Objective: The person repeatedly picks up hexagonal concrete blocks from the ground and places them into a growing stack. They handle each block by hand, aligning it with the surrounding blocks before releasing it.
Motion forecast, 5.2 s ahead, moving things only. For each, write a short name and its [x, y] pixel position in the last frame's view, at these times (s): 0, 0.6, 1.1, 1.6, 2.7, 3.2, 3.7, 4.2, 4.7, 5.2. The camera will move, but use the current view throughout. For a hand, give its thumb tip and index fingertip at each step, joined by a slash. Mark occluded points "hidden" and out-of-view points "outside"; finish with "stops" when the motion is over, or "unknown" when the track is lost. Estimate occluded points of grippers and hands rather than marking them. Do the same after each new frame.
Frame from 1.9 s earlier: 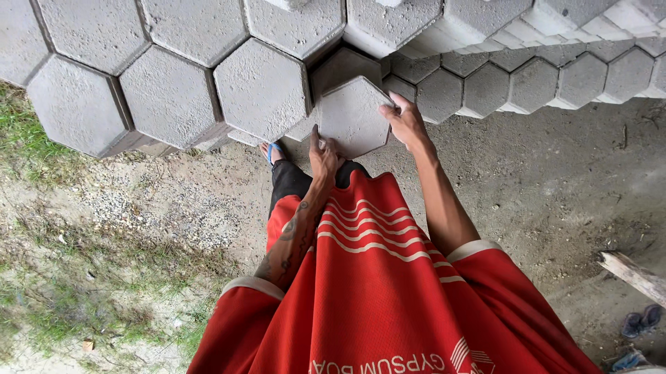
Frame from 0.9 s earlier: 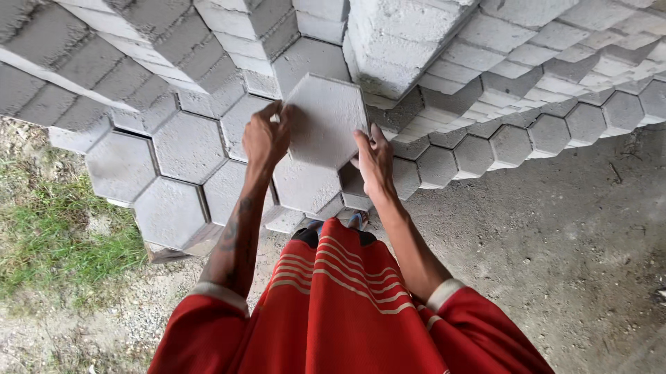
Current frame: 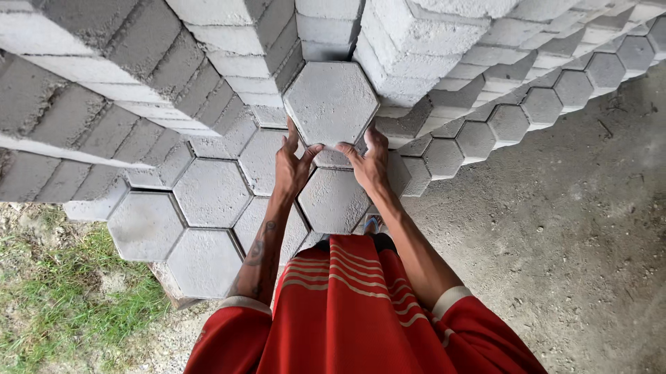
gray hexagonal concrete block: [331, 104] [322, 83] [346, 112] [346, 112] [346, 112] [346, 112] hidden hidden hidden hidden
gray hexagonal concrete block: [390, 180] [390, 180] [390, 180] [384, 176] [397, 190] [419, 192] [346, 120] [337, 109] [328, 73] [327, 82]
left hand: [326, 146]/[291, 115] [318, 128]/[283, 98] [366, 190]/[361, 178] [388, 224]/[391, 226] [387, 211]/[369, 199] [392, 212]/[374, 198] [300, 126]/[294, 106] [340, 167]/[293, 126] [326, 123]/[281, 89] [320, 124]/[282, 99]
right hand: [341, 147]/[371, 123] [333, 132]/[358, 112] [405, 173]/[404, 166] [402, 166]/[402, 161] [416, 184]/[414, 172] [452, 192]/[454, 176] [385, 123]/[398, 106] [357, 155]/[387, 123] [337, 124]/[371, 95] [347, 125]/[379, 90]

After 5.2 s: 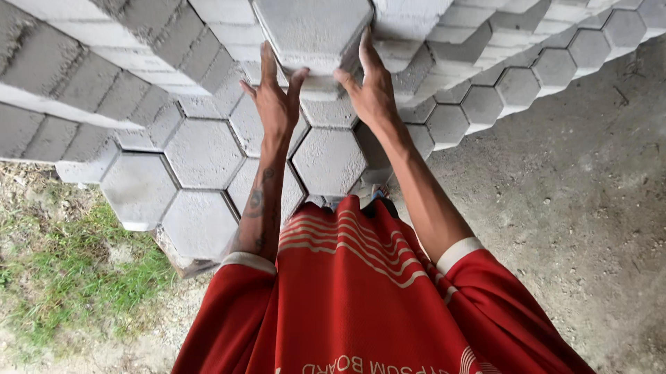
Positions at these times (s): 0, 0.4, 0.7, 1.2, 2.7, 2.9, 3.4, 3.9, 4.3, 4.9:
gray hexagonal concrete block: [312, 21] [321, 70] [321, 70] [321, 70] [321, 70] [321, 70] [321, 70] hidden hidden hidden
gray hexagonal concrete block: [368, 145] [368, 145] [368, 145] [374, 141] [399, 170] [408, 181] [384, 134] [335, 43] [330, 30] outside
left hand: [305, 70]/[264, 42] [378, 161]/[381, 153] [408, 185]/[404, 186] [391, 185]/[387, 184] [387, 190]/[376, 188] [394, 202]/[379, 197] [360, 156]/[332, 139] [309, 48]/[279, 40] [336, 102]/[275, 61] [301, 52]/outside
right hand: [335, 71]/[369, 29] [409, 151]/[402, 145] [438, 174]/[434, 171] [395, 127]/[397, 123] [413, 164]/[415, 148] [427, 176]/[431, 160] [428, 138]/[434, 111] [383, 41]/[408, 15] [349, 87]/[399, 34] [314, 59]/[375, 18]

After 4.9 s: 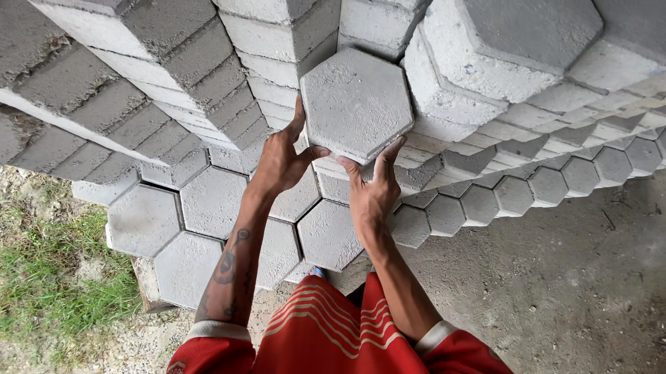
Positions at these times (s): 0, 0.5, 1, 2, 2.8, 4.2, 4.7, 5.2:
gray hexagonal concrete block: [374, 223] [374, 223] [374, 223] [374, 223] [378, 233] [401, 248] [409, 249] [379, 152]
left hand: [331, 150]/[300, 94] [336, 147]/[299, 93] [332, 172]/[304, 145] [390, 264]/[391, 266] [367, 248]/[357, 258] [384, 267]/[370, 257] [374, 273]/[355, 252] [334, 160]/[321, 135]
right hand: [341, 157]/[401, 136] [349, 150]/[402, 125] [390, 182]/[397, 161] [420, 242]/[420, 243] [393, 241]/[399, 239] [421, 251]/[422, 236] [446, 257]/[451, 227] [428, 174]/[449, 146]

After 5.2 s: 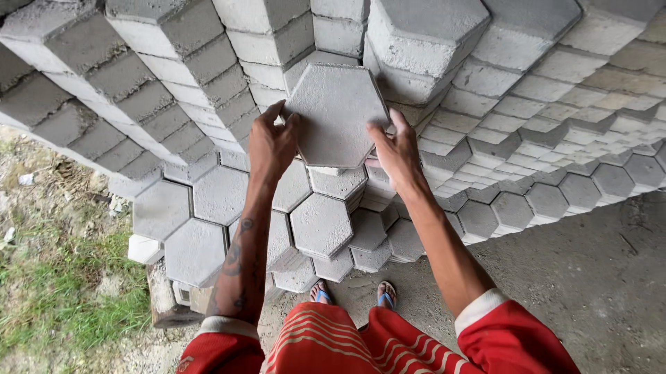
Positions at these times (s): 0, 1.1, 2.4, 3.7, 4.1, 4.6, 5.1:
gray hexagonal concrete block: [335, 114] [326, 70] hidden hidden hidden hidden hidden
gray hexagonal concrete block: [366, 229] [366, 229] [366, 229] [369, 249] [368, 259] [368, 261] [391, 265]
left hand: [299, 118]/[291, 102] [310, 124]/[283, 83] [346, 217]/[345, 207] [351, 267]/[350, 257] [361, 293]/[358, 280] [357, 287]/[357, 279] [382, 280]/[364, 269]
right hand: [369, 123]/[390, 108] [330, 124]/[366, 104] [396, 215]/[394, 212] [376, 257]/[378, 267] [381, 253]/[392, 243] [377, 246]/[385, 243] [412, 262]/[415, 253]

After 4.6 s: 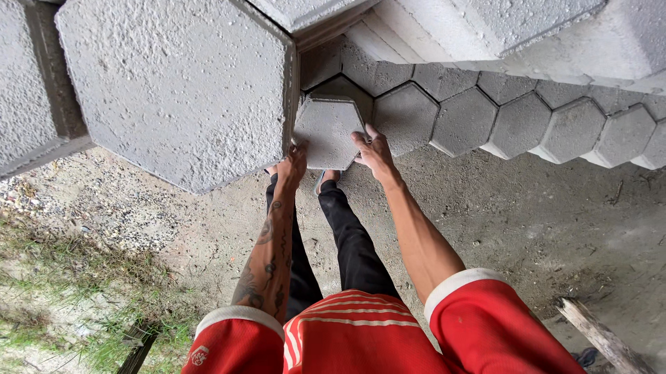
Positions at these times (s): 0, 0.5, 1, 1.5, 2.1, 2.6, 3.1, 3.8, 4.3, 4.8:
gray hexagonal concrete block: [329, 133] [353, 217] hidden hidden hidden hidden hidden hidden hidden hidden
gray hexagonal concrete block: [175, 75] [175, 75] [175, 75] [175, 75] [175, 75] [175, 75] [175, 75] [220, 83] [194, 142] [211, 165]
left hand: [302, 156]/[305, 143] [324, 254]/[297, 216] unknown
right hand: [351, 130]/[367, 124] [399, 240]/[411, 207] unknown

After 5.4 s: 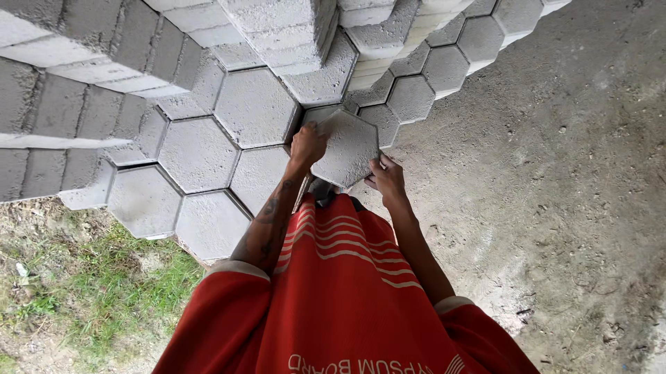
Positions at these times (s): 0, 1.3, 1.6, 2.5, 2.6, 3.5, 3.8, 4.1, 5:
gray hexagonal concrete block: [341, 148] [225, 115] [229, 114] [229, 79] [227, 79] [247, 107] stops
gray hexagonal concrete block: [317, 114] [317, 114] [317, 114] [317, 114] [317, 114] [330, 140] [332, 145] [341, 154] [347, 160]
left hand: [329, 136]/[319, 126] [187, 121]/[174, 118] [203, 132]/[208, 140] [200, 104]/[203, 104] [198, 103]/[193, 99] [321, 202]/[324, 197] [328, 196]/[329, 195] [328, 178]/[330, 177] [342, 181]/[327, 181]
right hand: [374, 159]/[380, 149] [247, 110]/[266, 99] [243, 120]/[262, 119] [254, 88]/[257, 91] [254, 91]/[258, 92] [358, 123]/[364, 117] [348, 133]/[353, 132] [367, 150]/[369, 140] [361, 142]/[359, 126]

